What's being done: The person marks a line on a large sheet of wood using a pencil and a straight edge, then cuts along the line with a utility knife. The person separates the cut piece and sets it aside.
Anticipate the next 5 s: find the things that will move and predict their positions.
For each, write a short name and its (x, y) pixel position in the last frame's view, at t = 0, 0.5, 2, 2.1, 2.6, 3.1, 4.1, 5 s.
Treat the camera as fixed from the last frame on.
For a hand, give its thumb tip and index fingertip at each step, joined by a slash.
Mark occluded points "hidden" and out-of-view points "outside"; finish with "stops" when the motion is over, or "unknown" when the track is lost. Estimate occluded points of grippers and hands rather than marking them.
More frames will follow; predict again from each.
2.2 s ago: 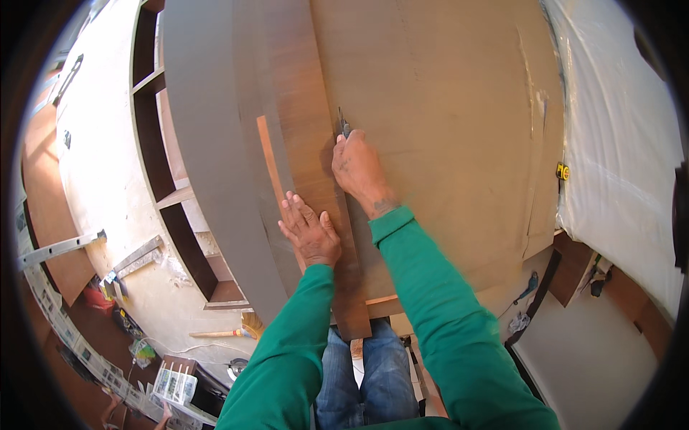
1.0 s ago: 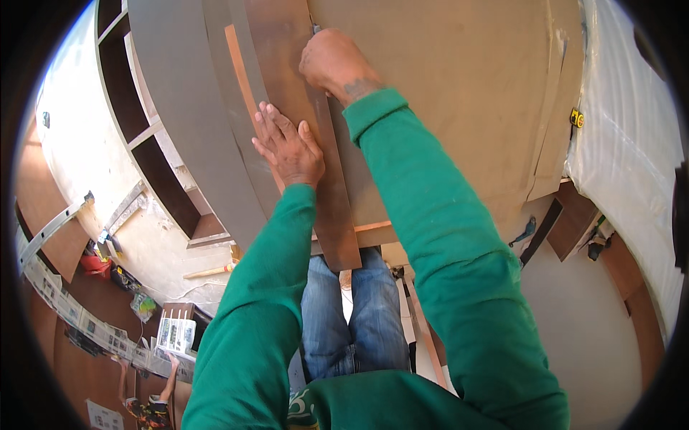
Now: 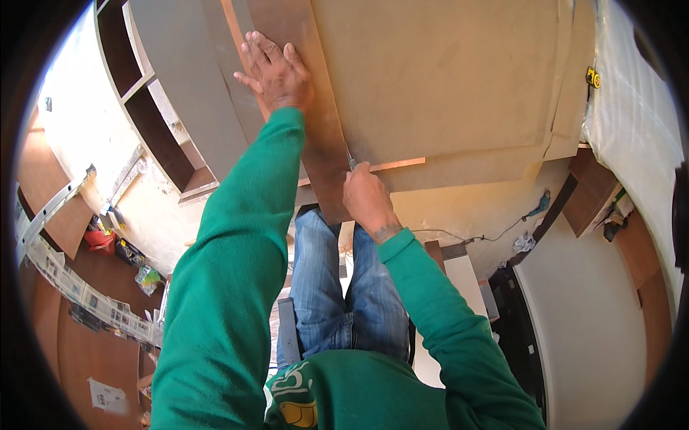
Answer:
utility knife: (352, 163) (367, 217) outside outside outside outside outside outside
long brown wooden plank: (293, 38) (299, 38) outside outside outside outside outside (273, 1)
left hand: (290, 45)/(255, 33) (290, 43)/(256, 31) (294, 61)/(260, 43) stops
right hand: (349, 175)/(361, 178) (365, 228)/(375, 228) outside outside outside outside outside outside/(305, 6)

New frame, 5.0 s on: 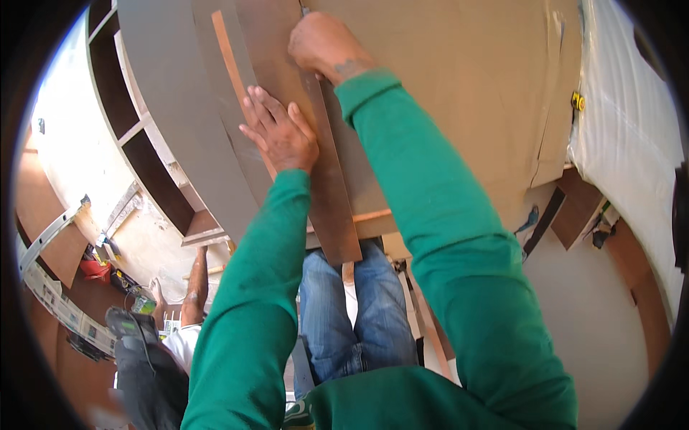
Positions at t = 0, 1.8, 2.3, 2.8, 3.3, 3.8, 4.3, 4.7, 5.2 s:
utility knife: (306, 12) (312, 4) outside (321, 90) (365, 244) (357, 231) (342, 220) (384, 245) (490, 299)
long brown wooden plank: (276, 48) hidden hidden (279, 55) (294, 72) (285, 44) (291, 35) (323, 54) (459, 98)
gray-brown laminate piece: hidden hidden hidden hidden hidden hidden hidden (303, 122) (310, 106)
right hand: (301, 46)/(307, 54) (303, 12)/(319, 23) (296, 22)/(307, 26) (316, 110)/(329, 109) (362, 245)/(372, 248) (334, 249)/(368, 228) (325, 240)/(371, 211) (361, 272)/(401, 234) (479, 325)/(458, 274)

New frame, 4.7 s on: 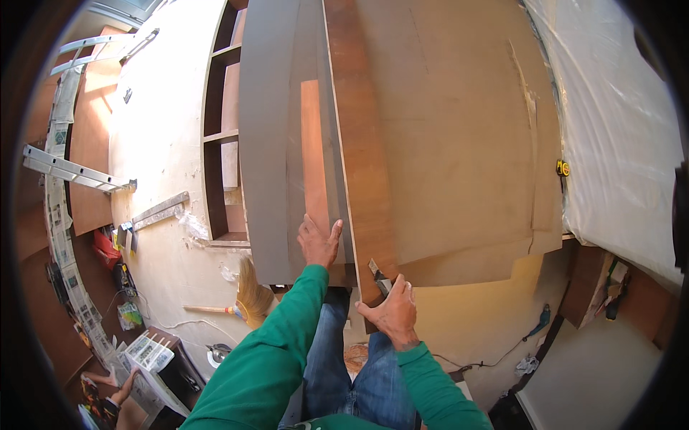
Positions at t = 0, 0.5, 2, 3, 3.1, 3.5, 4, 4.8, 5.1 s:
utility knife: (382, 283) (478, 313) (475, 280) (395, 310) (402, 301) (422, 303) (466, 357) (400, 389) (291, 330)
long brown wooden plank: (360, 124) (427, 132) (423, 118) (363, 137) (353, 136) (243, 202) (114, 262) (111, 178) (115, 191)
orange laminate strip: (312, 156) (312, 156) (312, 158) (316, 169) stops
gray-brown laminate piece: (338, 177) (346, 169) (349, 166) (332, 160) stops
left hand: (331, 223)/(306, 217) (352, 227)/(322, 225) (333, 227)/(335, 228) (380, 159)/(354, 162) (360, 157)/(340, 163) (228, 178)/(231, 200) (135, 374)/(146, 379) (98, 284)/(105, 292) (85, 288)/(90, 295)
right hand: (357, 305)/(398, 277) (467, 332)/(446, 296) (469, 302)/(459, 278) (368, 324)/(391, 290) (377, 312)/(389, 293) (410, 307)/(411, 301) (459, 356)/(458, 364) (394, 380)/(393, 385) (279, 329)/(291, 334)

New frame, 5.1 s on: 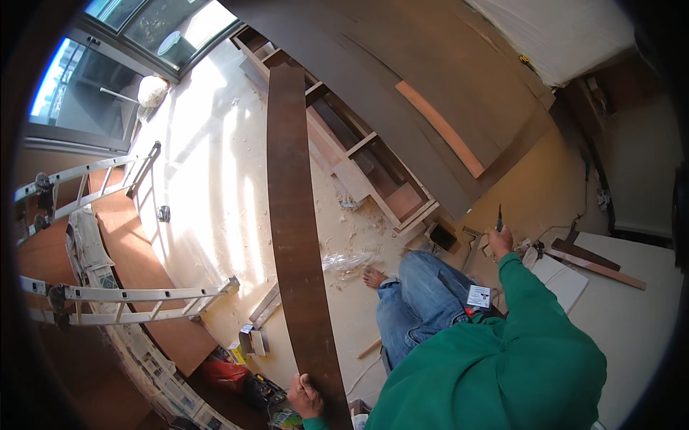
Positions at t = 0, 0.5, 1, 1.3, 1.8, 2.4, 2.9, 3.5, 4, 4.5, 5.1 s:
utility knife: (500, 224) (427, 257) (367, 210) (372, 225) (470, 199) (501, 192) (496, 188) (409, 182) (341, 142) stops
long brown wooden plank: (293, 231) (280, 94) (304, 39) (326, 43) (335, 46) (343, 65) (352, 70) (378, 79) (394, 83) stops
left hand: (304, 372)/(307, 382) (240, 143)/(242, 167) (279, 45)/(278, 68) (301, 42)/(301, 60) (303, 58)/(301, 76) (318, 80)/(314, 98) (326, 84)/(321, 101) (368, 74)/(358, 86) (388, 74)/(379, 84) (392, 76)/(382, 85) (415, 85)/(407, 62)
right hand: (494, 229)/(499, 231) (417, 247)/(416, 255) (362, 198)/(358, 202) (371, 210)/(369, 214) (469, 185)/(465, 193) (496, 180)/(492, 185) (493, 178)/(489, 187) (409, 169)/(405, 176) (336, 132)/(345, 137) (335, 135)/(343, 137) (335, 139)/(343, 141)

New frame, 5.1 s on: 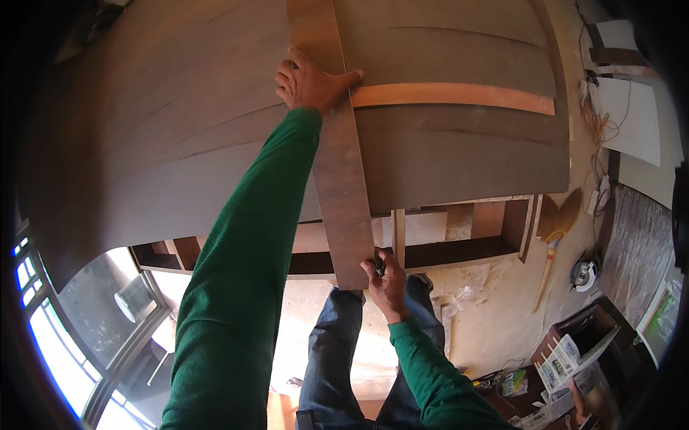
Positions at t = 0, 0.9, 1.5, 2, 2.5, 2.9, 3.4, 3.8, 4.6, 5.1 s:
utility knife: (379, 264) (379, 265) (382, 265) (380, 264) (389, 264) (386, 266) (385, 268) (392, 253) (380, 246) (376, 245)
left hand: (352, 72)/(292, 54) (355, 75)/(314, 51) (336, 73)/(313, 55) (333, 77)/(316, 58) (335, 77)/(318, 59) (335, 77)/(320, 58) (335, 81)/(320, 58) (336, 84)/(323, 60) (336, 55)/(303, 41) (350, 62)/(293, 44)
right hand: (364, 263)/(372, 251) (365, 263)/(374, 249) (367, 264)/(375, 248) (366, 264)/(373, 248) (374, 264)/(381, 247) (372, 265)/(378, 248) (372, 269)/(379, 253) (376, 252)/(387, 235) (366, 243)/(373, 227) (362, 247)/(369, 230)

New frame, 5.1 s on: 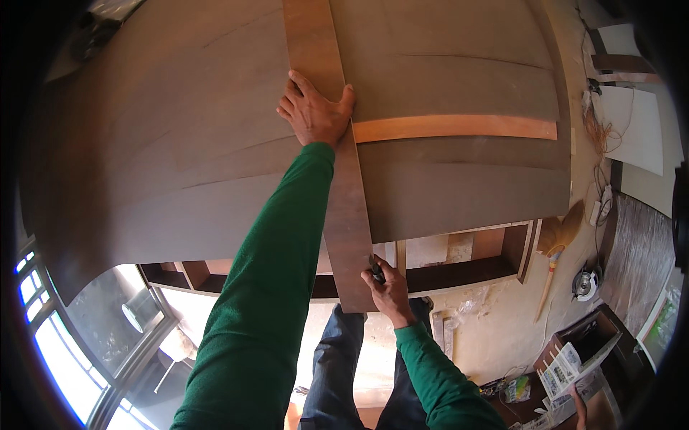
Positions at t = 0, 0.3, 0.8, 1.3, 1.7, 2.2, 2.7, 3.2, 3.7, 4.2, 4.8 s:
utility knife: (377, 271) (379, 272) (378, 272) (380, 273) (384, 275) (414, 211) (384, 181) (393, 274) (384, 293) stops
long brown wooden plank: (328, 127) (326, 125) (327, 124) (329, 126) (330, 127) (329, 124) (328, 123) (328, 128) (326, 136) (328, 139) (329, 142)
left hand: (349, 90)/(290, 72) (345, 91)/(291, 73) (347, 93)/(299, 69) (345, 88)/(304, 71) (325, 85)/(307, 71) (325, 91)/(311, 73) (328, 91)/(313, 71) (321, 81)/(305, 64) (337, 90)/(303, 63) stops
right hand: (363, 273)/(371, 256) (366, 273)/(372, 257) (365, 274)/(371, 258) (365, 274)/(372, 258) (372, 273)/(378, 258) (401, 217)/(407, 213) (372, 184)/(379, 183) (373, 273)/(387, 270) (368, 291)/(377, 291) stops

